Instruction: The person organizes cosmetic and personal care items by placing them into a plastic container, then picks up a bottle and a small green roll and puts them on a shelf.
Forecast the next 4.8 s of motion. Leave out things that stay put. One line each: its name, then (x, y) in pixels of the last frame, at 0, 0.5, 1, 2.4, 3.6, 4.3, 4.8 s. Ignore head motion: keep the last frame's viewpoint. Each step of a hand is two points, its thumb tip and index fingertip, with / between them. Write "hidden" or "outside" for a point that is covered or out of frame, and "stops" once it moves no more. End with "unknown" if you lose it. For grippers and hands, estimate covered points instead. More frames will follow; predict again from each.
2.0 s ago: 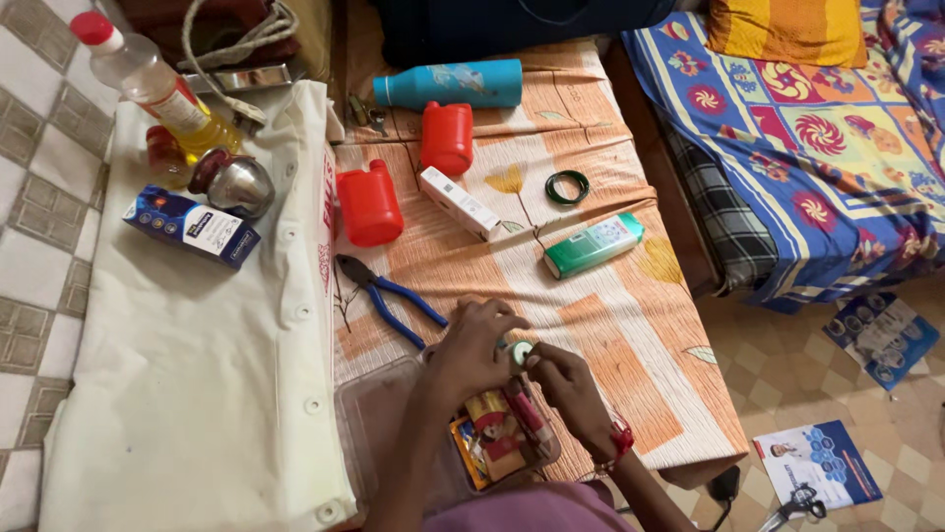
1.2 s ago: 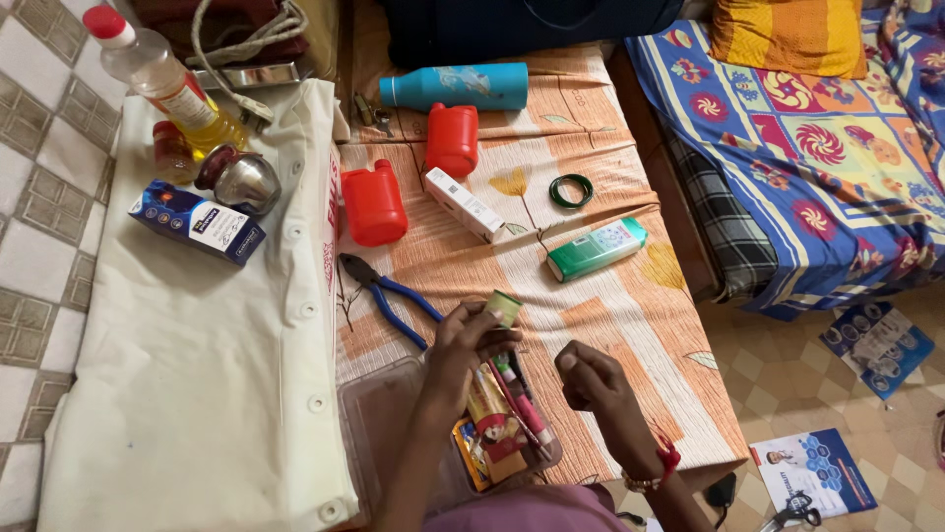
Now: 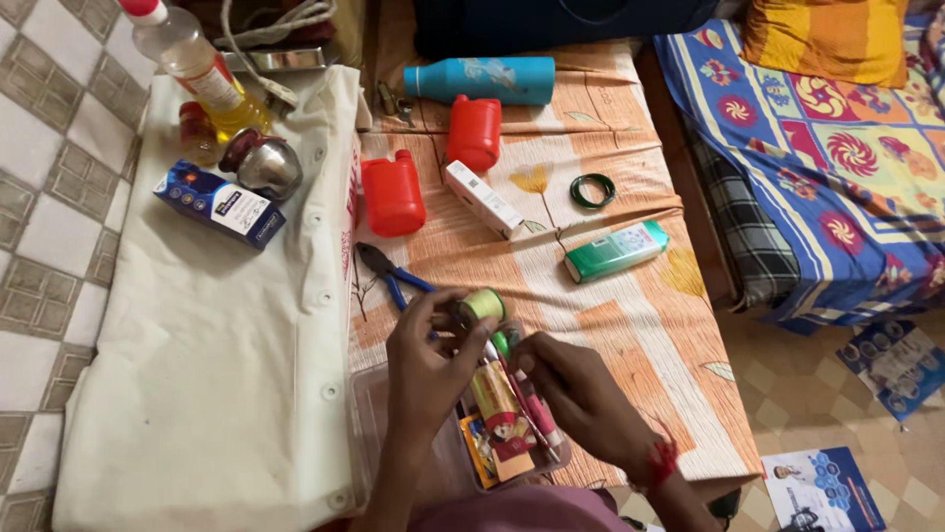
small light green roll: (480, 309) (474, 314) (508, 344) (500, 375) (493, 418) (495, 411) (500, 432)
left hand: (487, 319)/(471, 296) (456, 314)/(465, 307) (508, 353)/(505, 331) (496, 384)/(495, 358) (500, 440)/(494, 403) (486, 429)/(491, 397) (498, 453)/(490, 416)
right hand: (530, 366)/(527, 366) (547, 416)/(549, 424) (532, 368)/(521, 368) (523, 373)/(527, 377) (558, 407)/(549, 401) (526, 379)/(529, 371) (512, 244)/(522, 226)

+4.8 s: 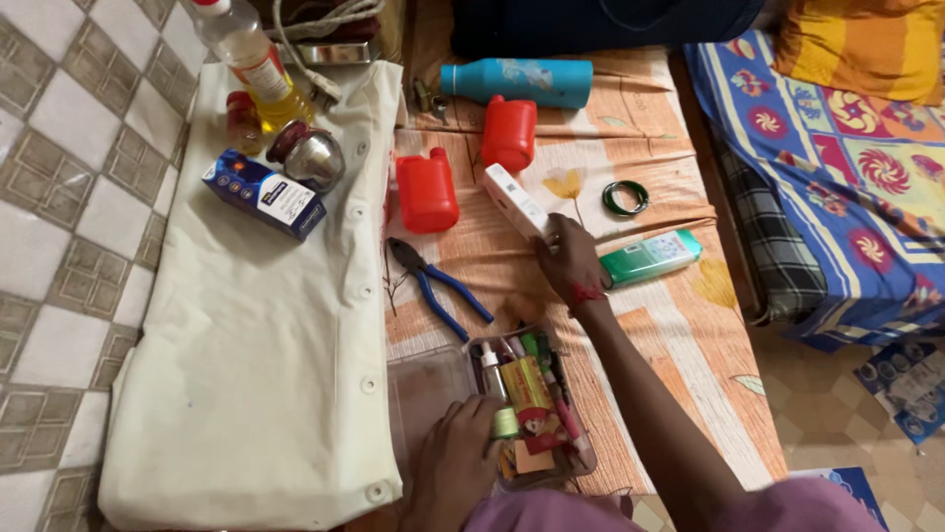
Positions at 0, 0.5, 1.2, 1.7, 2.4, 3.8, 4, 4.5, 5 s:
small light green roll: (505, 423) (539, 419) (627, 423) (612, 452) (594, 456) hidden (587, 441) (583, 460) (583, 460)
gold and red carton: (532, 400) (532, 400) (553, 369) (566, 363) (534, 360) (543, 356) (547, 361) (532, 365) (542, 381)
left hand: (502, 443)/(497, 406) (516, 426)/(515, 402) (536, 440)/(562, 391) (532, 424)/(549, 384) (531, 444)/(549, 384) (532, 450)/(536, 393) (532, 452)/(533, 411) (519, 446)/(522, 391) (529, 424)/(524, 411)
right hand: (532, 237)/(544, 220) (548, 435)/(535, 395) (595, 421)/(591, 399) (576, 449)/(568, 426) (557, 460)/(556, 425) (562, 453)/(551, 426) (563, 449)/(559, 414) (598, 262)/(623, 227) (598, 221)/(608, 187)

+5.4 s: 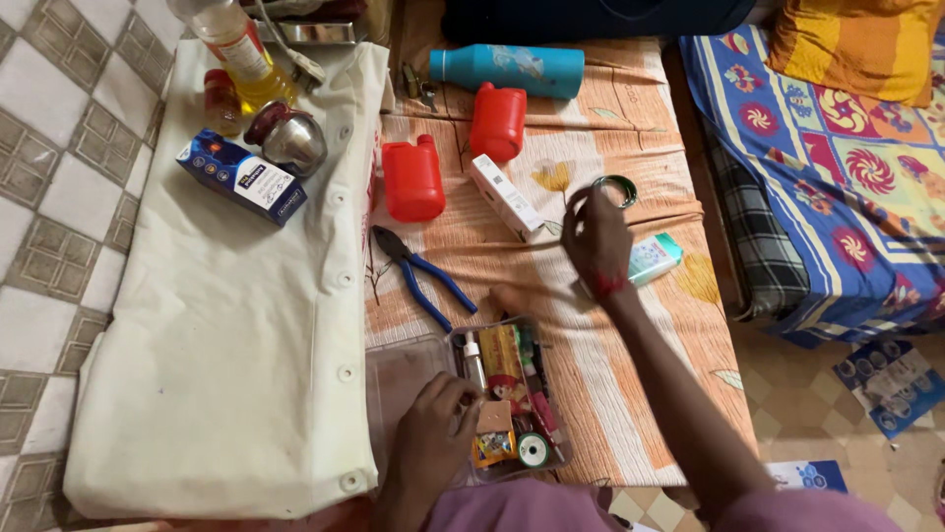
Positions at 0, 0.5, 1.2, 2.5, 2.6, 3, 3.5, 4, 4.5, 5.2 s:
clear plastic container with hinged lid: (467, 405) (467, 405) (467, 405) (484, 383) (478, 377) (517, 364) (541, 366) (555, 352) (535, 352) (524, 322)
peach makeup sponge: (509, 300) (531, 281) (491, 395) (500, 391) (500, 391) (500, 391) hidden hidden hidden hidden
green and white carton: (638, 266) (634, 245) stops
left hand: (479, 407)/(476, 397) (465, 382)/(468, 372) (486, 412)/(478, 380) (441, 424)/(373, 378) (444, 433)/(380, 381) (513, 445)/(458, 360) (558, 358)/(546, 319) (547, 348)/(550, 318) (520, 376)/(476, 325) (509, 407)/(464, 345)
right hand: (569, 211)/(575, 206) (538, 286)/(546, 275) (518, 397)/(514, 373) (587, 378)/(571, 374) (585, 381)/(567, 378) (605, 373)/(584, 383) (581, 399)/(587, 376) (580, 401)/(577, 387) (609, 392)/(594, 382) (534, 413)/(528, 394)

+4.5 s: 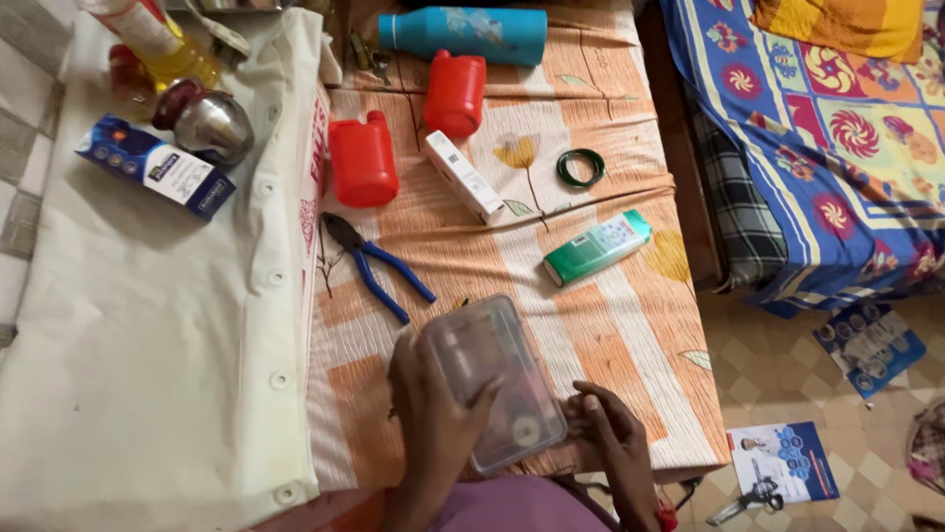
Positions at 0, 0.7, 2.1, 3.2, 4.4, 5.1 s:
clear plastic container with hinged lid: (493, 384) (480, 351) (479, 328) (478, 337) (464, 329) (467, 323)
left hand: (497, 385)/(450, 334) (485, 419)/(436, 356) (449, 383)/(439, 343) (447, 372)/(438, 320) (418, 357)/(396, 349) (446, 366)/(422, 331)
right hand: (590, 399)/(575, 387) (513, 421)/(507, 402) (478, 360)/(486, 340) (479, 364)/(459, 330) (481, 370)/(451, 338) (486, 360)/(460, 330)

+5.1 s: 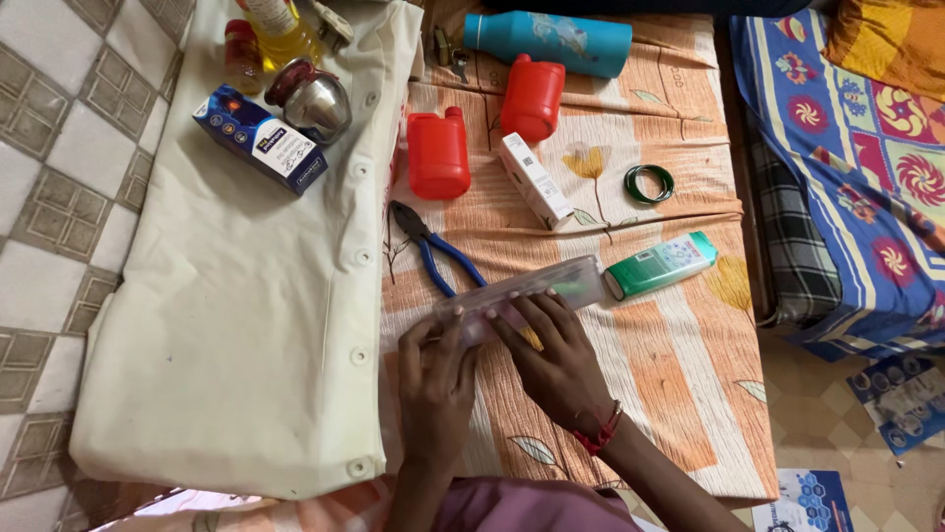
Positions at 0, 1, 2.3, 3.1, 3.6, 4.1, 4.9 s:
clear plastic container with hinged lid: (520, 297) (597, 442) (588, 378) (596, 353) (585, 346) (567, 337) (526, 353)
left hand: (477, 348)/(458, 310) (532, 469)/(510, 430) (472, 367)/(466, 353) (451, 401)/(463, 378) (566, 397)/(565, 387) (504, 367)/(512, 350) (473, 372)/(466, 341)
right hand: (517, 346)/(495, 313) (681, 430)/(651, 425) (679, 396)/(656, 388) (677, 351)/(665, 325) (663, 368)/(649, 350) (667, 362)/(655, 349) (606, 364)/(595, 353)

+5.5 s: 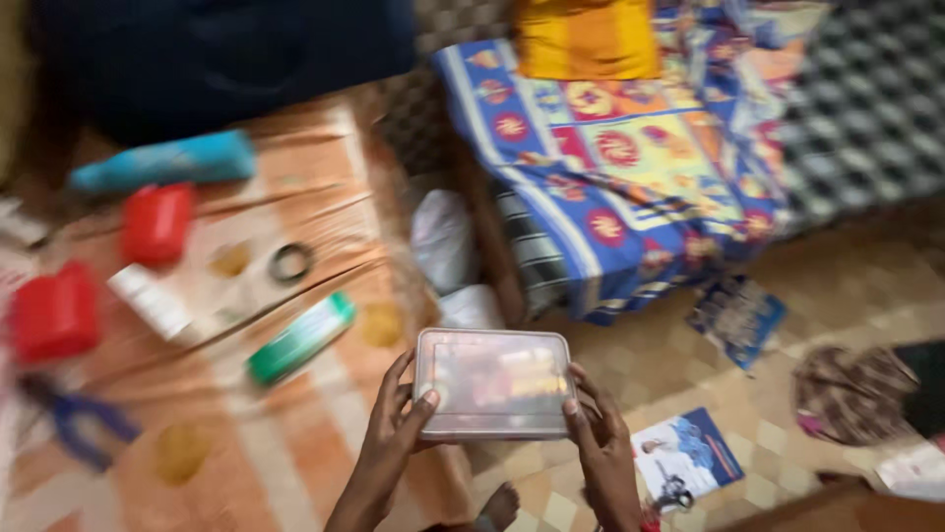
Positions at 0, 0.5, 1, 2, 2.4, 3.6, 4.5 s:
clear plastic container with hinged lid: (492, 384) (707, 285) (935, 183) outside outside outside hidden
left hand: (435, 391)/(416, 349) (643, 261)/(627, 245) (884, 130)/(864, 118) outside outside outside (933, 36)/(912, 33)
right hand: (568, 403)/(572, 369) (740, 355)/(772, 320) (935, 250)/outside outside outside outside outside

